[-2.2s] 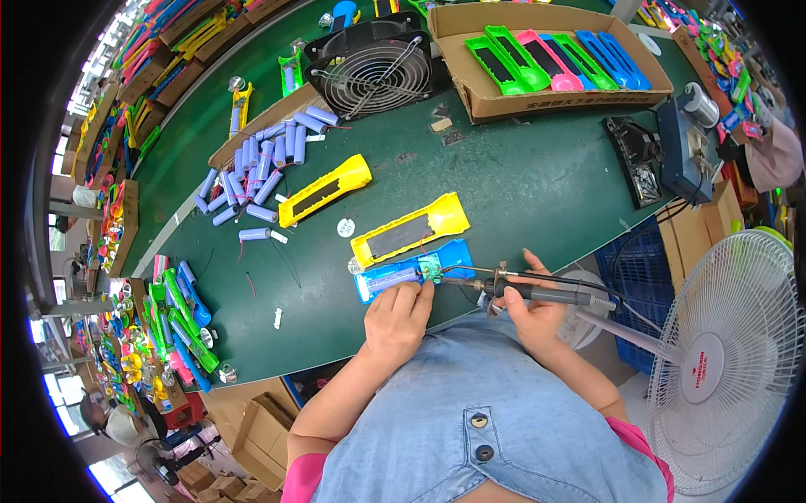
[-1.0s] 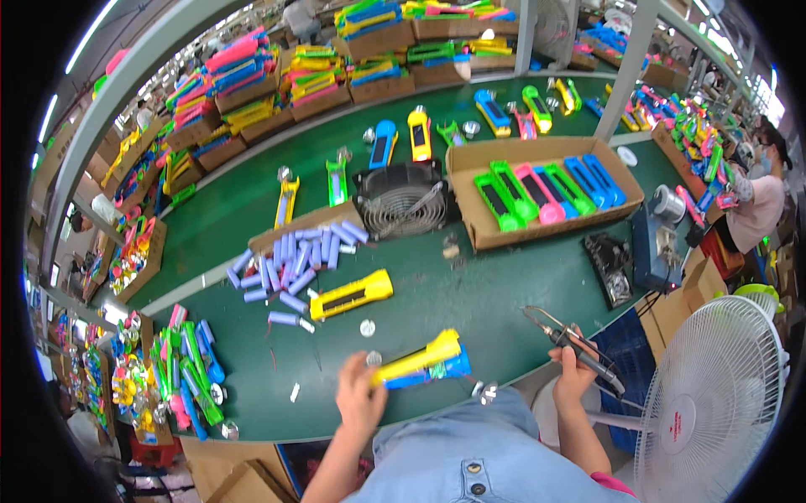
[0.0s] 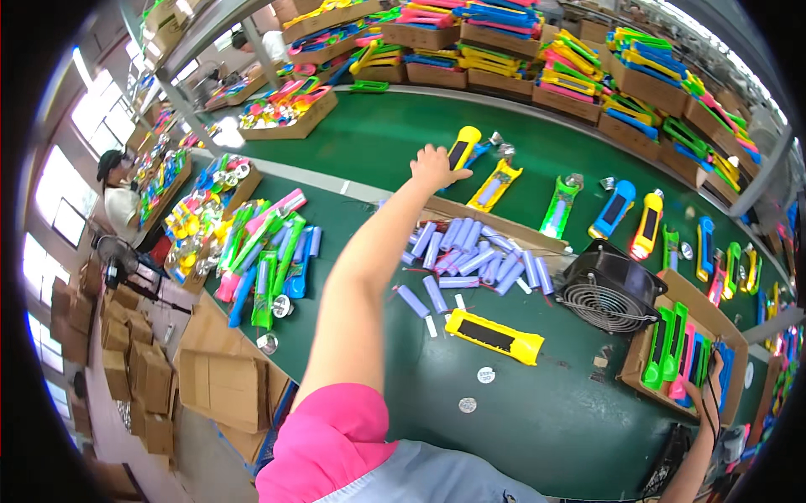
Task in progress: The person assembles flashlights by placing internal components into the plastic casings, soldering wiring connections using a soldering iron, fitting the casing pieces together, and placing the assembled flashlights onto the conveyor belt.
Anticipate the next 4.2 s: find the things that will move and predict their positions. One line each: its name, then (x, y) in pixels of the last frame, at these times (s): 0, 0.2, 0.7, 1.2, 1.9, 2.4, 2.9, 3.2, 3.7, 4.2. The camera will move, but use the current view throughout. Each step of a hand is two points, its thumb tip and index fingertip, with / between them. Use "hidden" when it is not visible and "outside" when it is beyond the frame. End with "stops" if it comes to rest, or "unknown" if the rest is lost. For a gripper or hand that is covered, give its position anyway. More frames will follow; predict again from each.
soldering iron: (713, 371) (708, 370) (700, 349) (619, 454) (696, 352) (701, 353) (724, 377) (702, 341) (737, 395) (543, 467)
blue flashlight casing with battery: (474, 155) (492, 173) stops
yellow flashlight cover: (461, 151) (479, 167) stops
green flashlight casing with battery: hidden hidden hidden (483, 429) (474, 440) (485, 446) (481, 442) (481, 441) (498, 456) (474, 448)
green flashlight cover: (696, 362) (696, 362) (689, 327) (616, 426) (615, 452) stops
blue flashlight cover: (696, 368) (696, 368) (696, 368) (696, 368) (696, 368) (677, 352) (678, 363) (678, 345) (725, 361) (516, 437)
left hand: (462, 176)/(436, 158) (332, 180)/(330, 180) (244, 229)/(240, 204) (439, 427)/(473, 413) (523, 463)/(539, 455) (492, 424)/(497, 423) (487, 420)/(491, 420) (488, 420)/(494, 420) (509, 442)/(513, 438) (485, 421)/(488, 419)
right hand: (686, 388)/(716, 351) (683, 388)/(710, 348) (677, 356)/(706, 331) (616, 460)/(635, 442) (672, 375)/(696, 347) (674, 370)/(692, 343) (697, 378)/(719, 358) (686, 348)/(698, 339) (714, 382)/(722, 369) (535, 463)/(546, 456)

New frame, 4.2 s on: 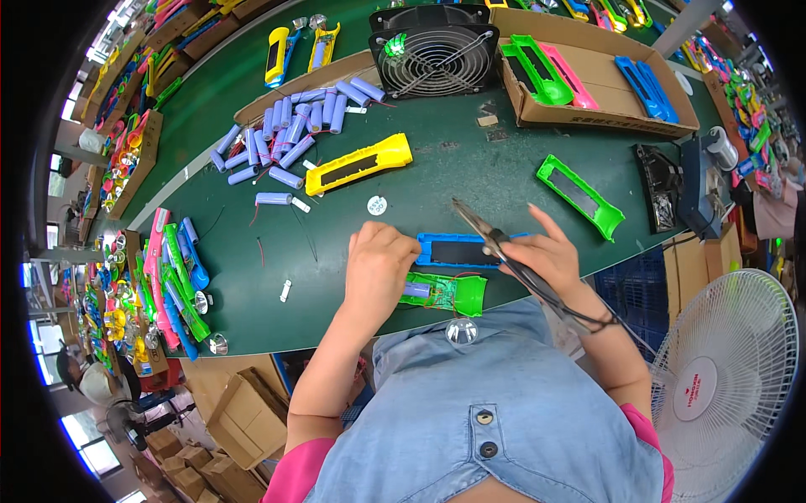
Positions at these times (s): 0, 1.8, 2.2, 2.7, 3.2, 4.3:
soldering iron: (514, 260) (545, 267) (547, 264) (543, 275) (545, 248) (503, 284)
blue flashlight cover: (463, 251) (476, 255) (475, 254) (440, 254) (442, 252) (457, 247)
left hand: (414, 256)/(413, 251) (416, 253)/(418, 252) (460, 282)/(467, 269) (444, 260)/(446, 258) (444, 256)/(444, 256) (429, 292)/(439, 241)
right hand: (504, 263)/(502, 245) (520, 283)/(534, 248) (521, 278)/(536, 242) (514, 281)/(523, 255) (521, 256)/(522, 243) (474, 309)/(486, 257)

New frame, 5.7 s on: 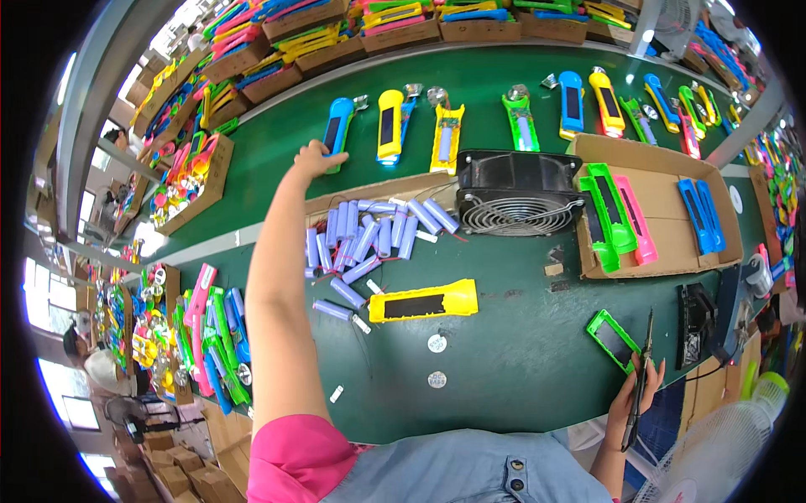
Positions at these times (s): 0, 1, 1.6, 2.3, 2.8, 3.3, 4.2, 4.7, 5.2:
soldering iron: (642, 371) (620, 379) (640, 372) (645, 377) (598, 392) (631, 383) (720, 208) (674, 210) (699, 234)
green flashlight casing with battery: (335, 163) (360, 222) (360, 222) (360, 222) hidden hidden hidden hidden hidden
green flashlight cover: (616, 343) (594, 344) (612, 342) (623, 338) (630, 353) (626, 340) stops
blue flashlight cover: (336, 130) (381, 153) stops
green flashlight casing with battery: hidden hidden (334, 377) (476, 428) (476, 428) (476, 428) (488, 427) (482, 423) (501, 425)
green flashlight casing with battery: hidden hidden (310, 356) (455, 370) (482, 424) (369, 328) (360, 341) stops
blue flashlight cover: (710, 215) (710, 215) (710, 215) (710, 215) (710, 215) (710, 215) (704, 202) (661, 203) (681, 187)
left hand: (340, 160)/(319, 150) (216, 276)/(208, 264) (314, 366)/(313, 349) (426, 391)/(441, 367) (456, 401)/(485, 402) (377, 352)/(363, 326) (520, 409)/(535, 397) (522, 408)/(529, 402) (498, 391)/(503, 384)
right hand: (635, 372)/(646, 359) (602, 375)/(631, 356) (625, 372)/(651, 351) (621, 373)/(656, 354) (563, 396)/(601, 377) (619, 373)/(638, 362) (701, 228)/(722, 196) (667, 246)/(676, 194) (697, 228)/(702, 203)

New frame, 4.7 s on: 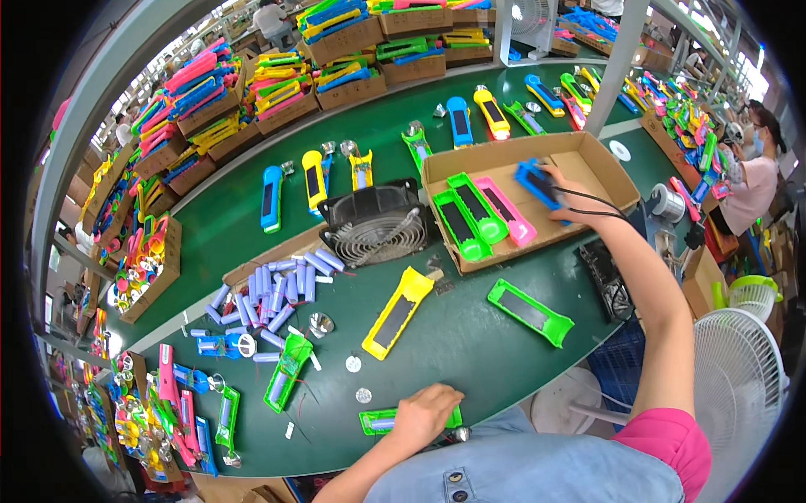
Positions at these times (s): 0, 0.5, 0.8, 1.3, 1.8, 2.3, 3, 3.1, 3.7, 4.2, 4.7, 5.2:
soldering iron: (549, 184) (568, 191) (507, 341) (487, 396) (487, 387) (485, 385) (513, 398) (508, 395) (508, 395) (498, 400) (513, 376) (513, 383)
blue flashlight cover: (542, 184) (544, 170) (452, 345) (435, 396) (433, 394) (436, 395) (450, 397) (447, 395) (441, 398) (419, 392) stops
left hand: (455, 402)/(459, 395) (417, 388)/(418, 380) (401, 395)/(399, 389) (394, 396)/(397, 393) (398, 394)/(400, 393) (400, 395)/(403, 394) (408, 392)/(406, 392) (405, 392)/(404, 392) (429, 432)/(439, 420) (426, 399)/(430, 397) (425, 393)/(425, 393) (424, 393)/(424, 393)
right hand: (555, 218)/(545, 169) (565, 187)/(557, 163) (499, 337)/(485, 320) (473, 397)/(472, 384) (474, 389)/(473, 381) (467, 389)/(466, 382) (488, 412)/(501, 384) (487, 411)/(499, 383) (484, 409)/(494, 383) (474, 407)/(475, 384) (496, 385)/(497, 372) (493, 391)/(494, 377)

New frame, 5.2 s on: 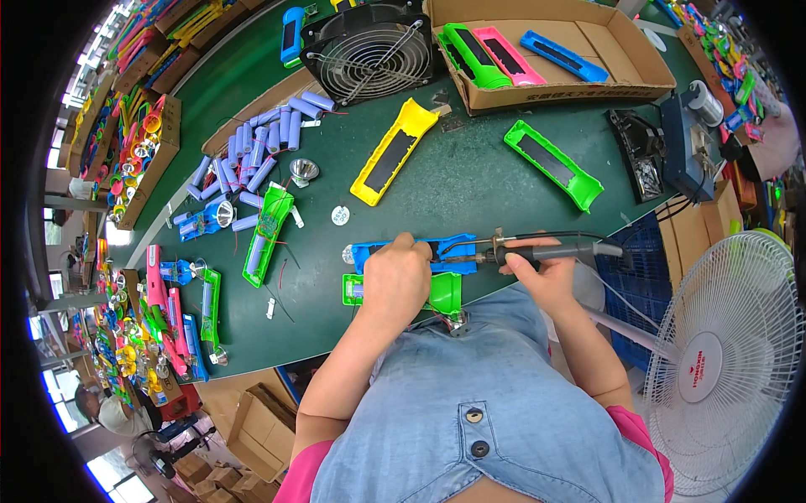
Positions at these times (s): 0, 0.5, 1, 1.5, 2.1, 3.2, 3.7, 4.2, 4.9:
soldering iron: (529, 253) (470, 282) (493, 253) (524, 280) (536, 289) (527, 287) (535, 288) (532, 293) (531, 296)
green flashlight casing with battery: (403, 292) (403, 292) (412, 269) stops
blue flashlight cover: (416, 255) (413, 256) (409, 233) stops
left hand: (422, 260)/(422, 260) (421, 263)/(422, 260) (419, 302)/(427, 290) (429, 297)/(439, 288) (430, 284)/(424, 277) (418, 279)/(415, 276) (418, 277)/(416, 275) (360, 319)/(366, 303) (418, 297)/(427, 281)
right hand: (505, 261)/(506, 244) (445, 318)/(458, 262) (459, 284)/(466, 225) (491, 299)/(505, 264) (513, 292)/(520, 271) (507, 287)/(511, 271) (516, 289)/(521, 271) (511, 295)/(514, 277) (508, 295)/(511, 281)

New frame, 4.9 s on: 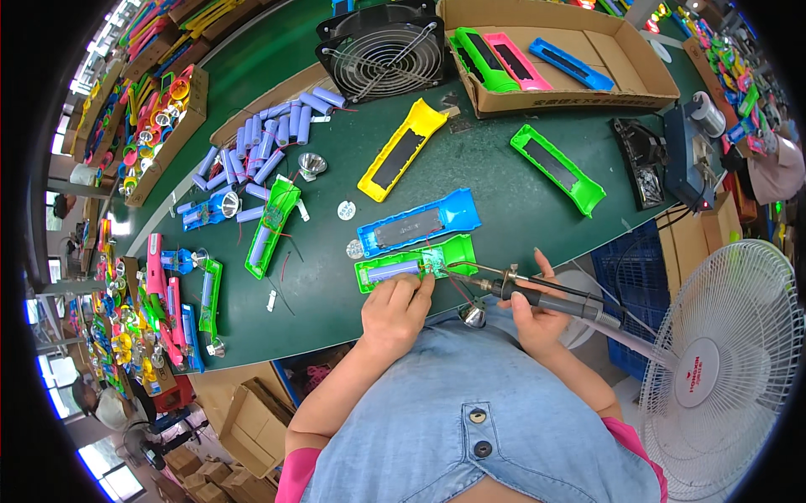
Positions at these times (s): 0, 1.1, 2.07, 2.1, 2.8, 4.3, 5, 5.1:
soldering iron: (533, 297) (548, 289) (594, 65) (596, 64) (618, 66) (485, 266) (489, 242) (489, 242)
green flashlight casing with battery: (417, 264) (415, 265) (379, 180) (355, 133) (311, 38) stops
green flashlight casing with battery: (272, 228) (272, 228) (272, 228) (272, 228) (272, 228) (409, 291) stops
blue flashlight cover: (417, 224) (417, 224) (350, 146) (330, 98) (298, 36) stops
blue flashlight cover: (570, 64) (570, 64) (564, 69) (566, 70) (580, 62) (432, 251) (425, 255) (424, 255)
left hand: (421, 294)/(430, 278) (423, 298)/(431, 280) (331, 211)/(295, 193) (314, 170)/(278, 152) (248, 121)/(237, 134) (374, 264)/(370, 254) (385, 257)/(386, 258) (385, 257)/(387, 257)
right hand: (509, 295)/(513, 281) (528, 288)/(532, 268) (577, 89)/(589, 48) (579, 91)/(590, 49) (601, 86)/(600, 56) (483, 272)/(471, 250) (473, 245)/(472, 236) (470, 246)/(469, 237)

